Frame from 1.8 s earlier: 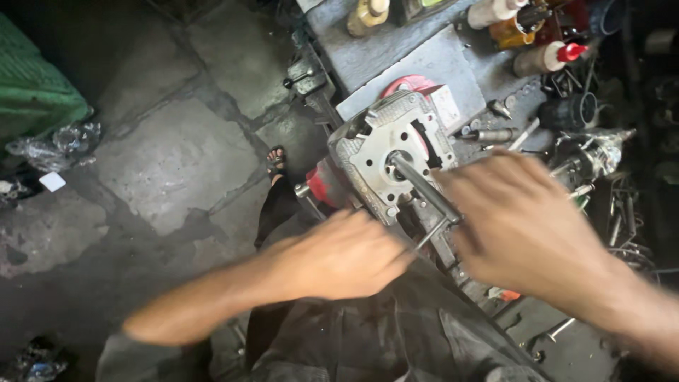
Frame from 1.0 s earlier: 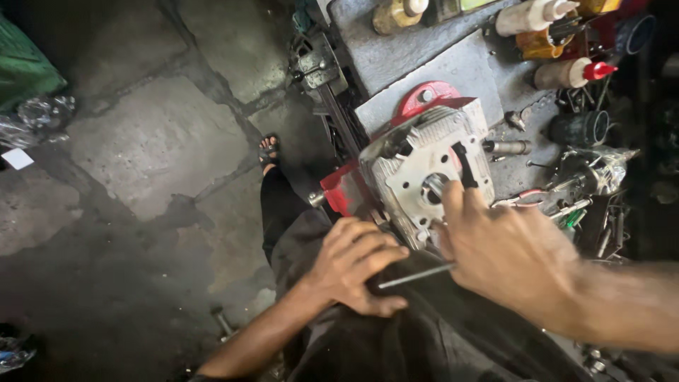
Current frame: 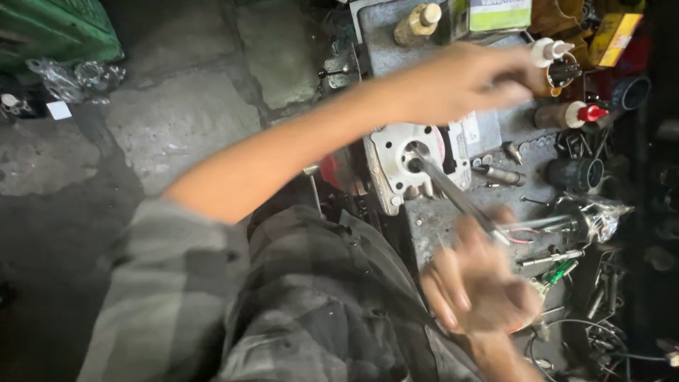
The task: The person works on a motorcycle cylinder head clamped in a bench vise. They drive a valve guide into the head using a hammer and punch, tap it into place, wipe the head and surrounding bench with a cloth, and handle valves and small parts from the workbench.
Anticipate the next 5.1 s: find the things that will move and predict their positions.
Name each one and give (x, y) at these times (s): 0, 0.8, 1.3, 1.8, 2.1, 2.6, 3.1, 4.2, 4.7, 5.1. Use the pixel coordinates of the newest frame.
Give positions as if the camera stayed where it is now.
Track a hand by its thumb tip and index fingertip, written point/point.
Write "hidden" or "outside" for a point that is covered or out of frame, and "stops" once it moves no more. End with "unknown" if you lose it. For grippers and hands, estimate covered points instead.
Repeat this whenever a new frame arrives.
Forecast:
steel T-handle tool: (465, 204) (535, 205) (434, 218) (439, 221) (418, 217) (416, 220) (410, 225) (420, 210) (456, 198) (439, 197)
left hand: (524, 99)/(536, 84) (320, 250)/(314, 230) (349, 237)/(350, 224) (332, 211)/(332, 200) (340, 231)/(356, 223) (374, 262)/(367, 265) (378, 267)/(371, 197) (377, 257)/(355, 248) (528, 186)/(550, 168) (534, 162)/(510, 159)
right hand: (546, 296)/(511, 229) (493, 256)/(495, 227) (436, 236)/(442, 210) (435, 218)/(439, 187) (445, 226)/(434, 173) (452, 204)/(434, 149) (438, 221)/(446, 185) (438, 210)/(441, 174) (435, 206)/(428, 204) (520, 222)/(547, 184)

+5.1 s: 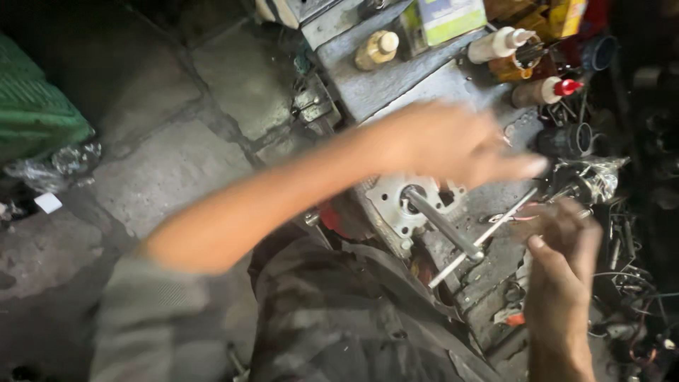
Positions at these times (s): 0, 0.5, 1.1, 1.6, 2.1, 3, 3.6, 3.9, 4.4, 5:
steel T-handle tool: (446, 227) (419, 253) (458, 233) (578, 303) (483, 233) (483, 221) stops
red and grey cloth: (515, 313) (515, 313) (515, 313) (515, 313) (515, 313) (540, 293) (386, 281) (353, 282) (459, 296) (415, 225)
left hand: (529, 182)/(503, 172) (398, 305)/(385, 255) (520, 231)/(504, 216) (296, 129)/(301, 116) (245, 194)/(242, 189) unknown
right hand: (530, 240)/(545, 192) (437, 255)/(442, 217) (460, 209)/(412, 210) outside/(594, 355) (461, 230)/(460, 223) (557, 313)/(551, 303) (512, 334)/(493, 325) (388, 305)/(386, 278) (491, 347)/(480, 271) (424, 210)/(408, 192)

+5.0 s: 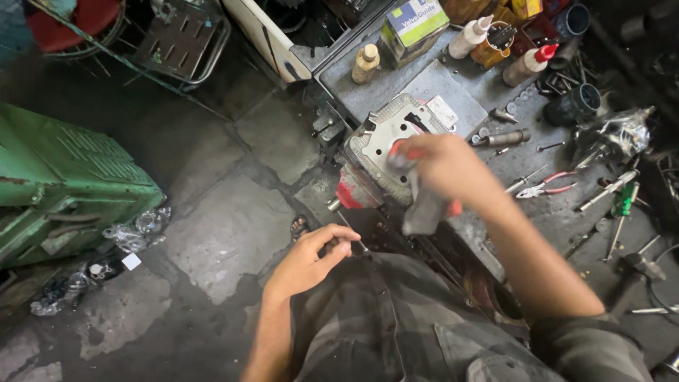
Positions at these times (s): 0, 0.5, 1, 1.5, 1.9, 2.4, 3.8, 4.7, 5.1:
red and grey cloth: (424, 191) (404, 158) (453, 229) (375, 253) (397, 245) (417, 134) (405, 174) (448, 212) (377, 247)
left hand: (346, 247)/(354, 237) (329, 239)/(336, 232) (357, 243)/(358, 224) (360, 244)/(358, 242) (358, 226)/(356, 218) (391, 252)/(401, 248) (395, 268)/(403, 262) (358, 257)/(367, 252) (372, 261)/(374, 250)
right hand: (423, 168)/(406, 155) (423, 185)/(405, 159) (466, 244)/(440, 226) (403, 257)/(398, 230) (438, 262)/(425, 252) (410, 180)/(403, 146) (413, 179)/(409, 170) (447, 171)/(430, 178) (399, 269)/(397, 256)

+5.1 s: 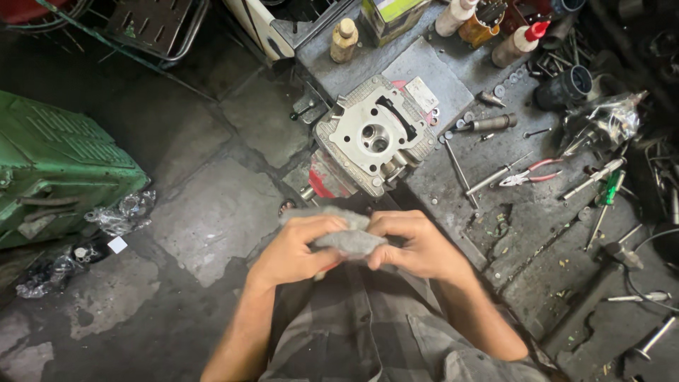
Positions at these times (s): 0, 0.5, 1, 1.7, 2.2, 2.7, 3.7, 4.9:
red and grey cloth: (345, 239) (403, 206) (367, 152) (365, 225) (353, 221) (426, 238) (455, 181) (472, 190)
left hand: (342, 252)/(345, 241) (353, 246)/(362, 239) (347, 248)/(355, 241) (339, 242)/(341, 211) (363, 240)/(382, 231) (352, 240)/(354, 235) (358, 262)/(365, 257) (389, 246)/(396, 244)
right hand: (366, 262)/(367, 248) (424, 219)/(407, 179) (392, 156)/(386, 148) (392, 252)/(377, 211) (393, 255)/(402, 221) (458, 258)/(445, 233) (469, 170)/(448, 145) (533, 115)/(542, 116)

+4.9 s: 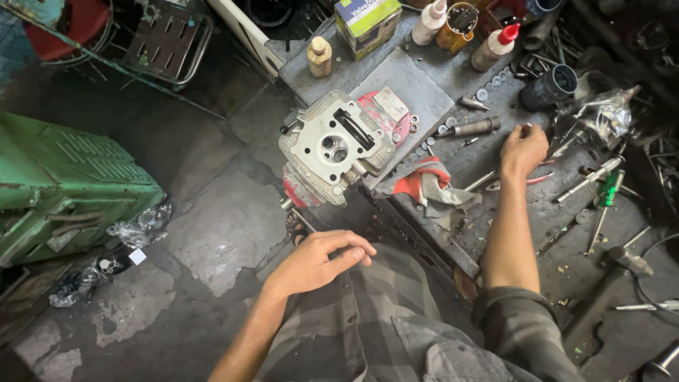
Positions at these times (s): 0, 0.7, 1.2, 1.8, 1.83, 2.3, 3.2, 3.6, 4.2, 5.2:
small engine valve: (526, 128) (380, 133) (344, 125) (336, 146) (336, 148) (334, 145) (331, 151) (335, 151) (339, 149) (338, 146)
left hand: (359, 253)/(368, 250) (336, 226)/(346, 223) (262, 206)/(266, 198) (305, 127)/(316, 115) (305, 127)/(315, 115) (306, 129)/(308, 104) stops
right hand: (521, 116)/(530, 117) (385, 133)/(399, 130) (345, 132)/(360, 139) (344, 162)/(343, 149) (343, 165)/(342, 149) (330, 172)/(338, 147) (349, 174)/(343, 140) (346, 178)/(343, 140) (351, 180)/(345, 146) (346, 178)/(340, 148)

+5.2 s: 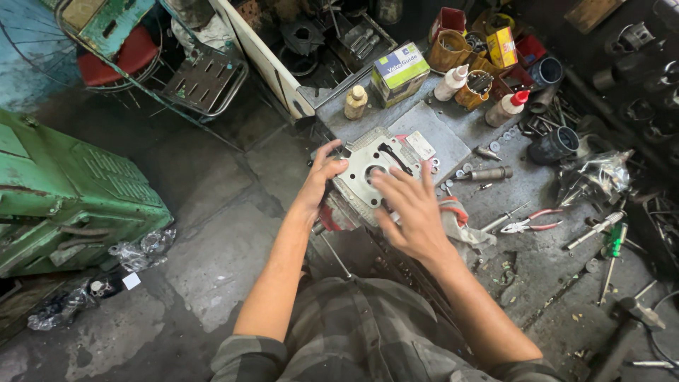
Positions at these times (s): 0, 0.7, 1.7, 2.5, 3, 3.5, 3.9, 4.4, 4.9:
red and grey cloth: (463, 226) (463, 226) (463, 226) (463, 226) (463, 226) (463, 226) (463, 226) (463, 226) (439, 222)
small engine valve: (378, 177) (372, 178) (465, 146) (454, 148) stops
left hand: (341, 164)/(341, 143) (341, 163)/(345, 144) (338, 164)/(345, 146) (340, 171)/(348, 151) (344, 173)/(355, 151) (341, 173)/(345, 145) (329, 171)/(325, 148) (439, 263)/(451, 236) (418, 228)/(411, 218)
right hand: (381, 207)/(378, 179) (375, 195)/(374, 171) (453, 144)/(455, 139) (468, 147)/(474, 140) (342, 245)/(357, 186) (317, 311)/(339, 278) outside/(345, 350) (464, 268)/(463, 265) (492, 256)/(486, 238)

